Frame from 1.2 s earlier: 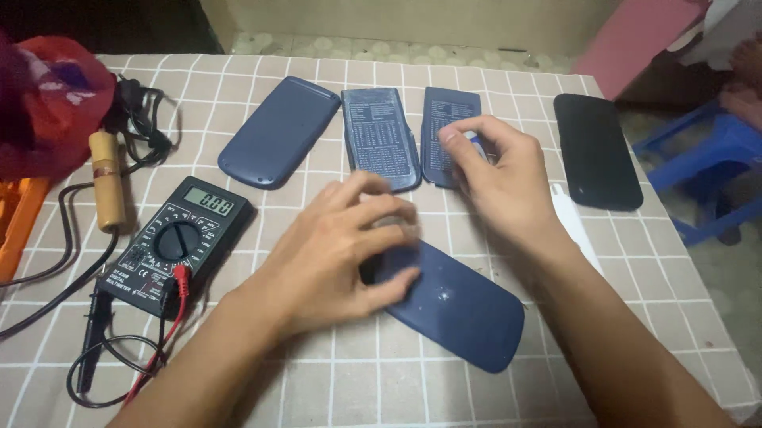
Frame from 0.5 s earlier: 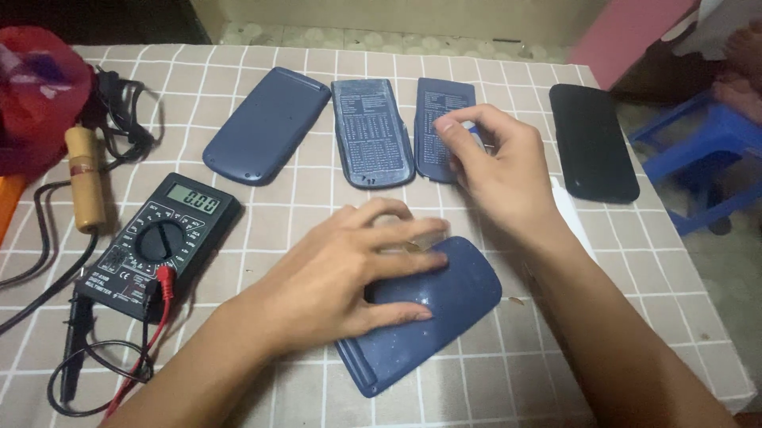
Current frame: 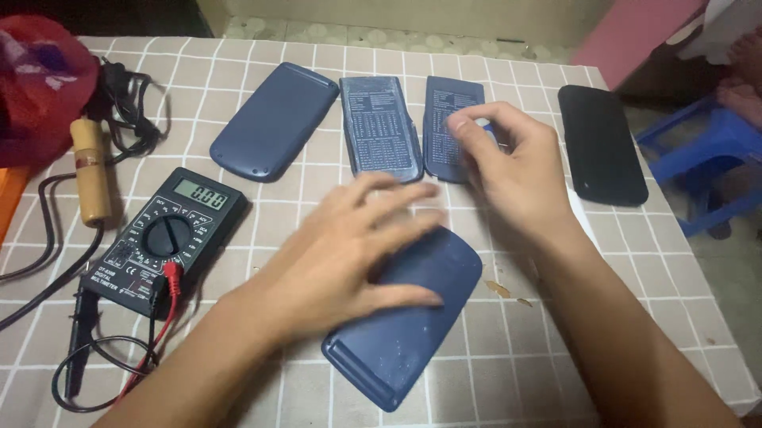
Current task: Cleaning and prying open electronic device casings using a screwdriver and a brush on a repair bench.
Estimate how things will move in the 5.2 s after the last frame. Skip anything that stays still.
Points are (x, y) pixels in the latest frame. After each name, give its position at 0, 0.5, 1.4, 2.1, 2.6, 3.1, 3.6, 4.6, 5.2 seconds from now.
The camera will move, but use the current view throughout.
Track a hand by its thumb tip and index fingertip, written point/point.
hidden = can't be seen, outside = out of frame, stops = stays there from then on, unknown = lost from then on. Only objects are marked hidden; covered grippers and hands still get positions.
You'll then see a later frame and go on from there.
blue calculator with white specks: (406, 314) (398, 335) stops
blue-handled screwdriver: (488, 131) (495, 164) (483, 168) (464, 182) (462, 186) (466, 183) (463, 183) (465, 188) (470, 190)
left hand: (438, 305)/(446, 220) (427, 279)/(424, 231) (423, 277)/(428, 244) (418, 278)/(422, 247) (419, 277)/(425, 247) (417, 279)/(425, 248) (416, 276)/(421, 249) stops
right hand: (453, 119)/(448, 129) (523, 89)/(505, 46) (515, 107)/(525, 47) (512, 121)/(506, 89) (479, 122)/(502, 99) (515, 132)/(493, 89) (498, 137)/(491, 77) (499, 142)/(504, 80) (494, 114)/(515, 74)

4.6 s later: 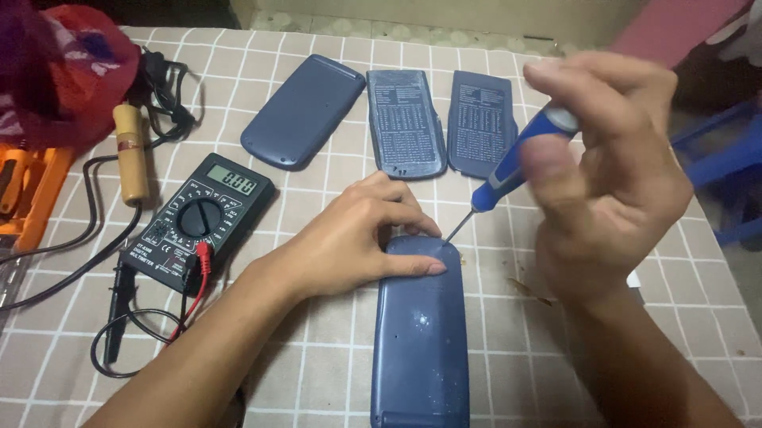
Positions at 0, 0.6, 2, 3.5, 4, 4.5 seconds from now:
right hand: (537, 136)/(544, 75) (531, 109)/(555, 69) (563, 110)/(584, 38) (527, 122)/(556, 90) (517, 112)/(557, 72) (535, 108)/(556, 76)

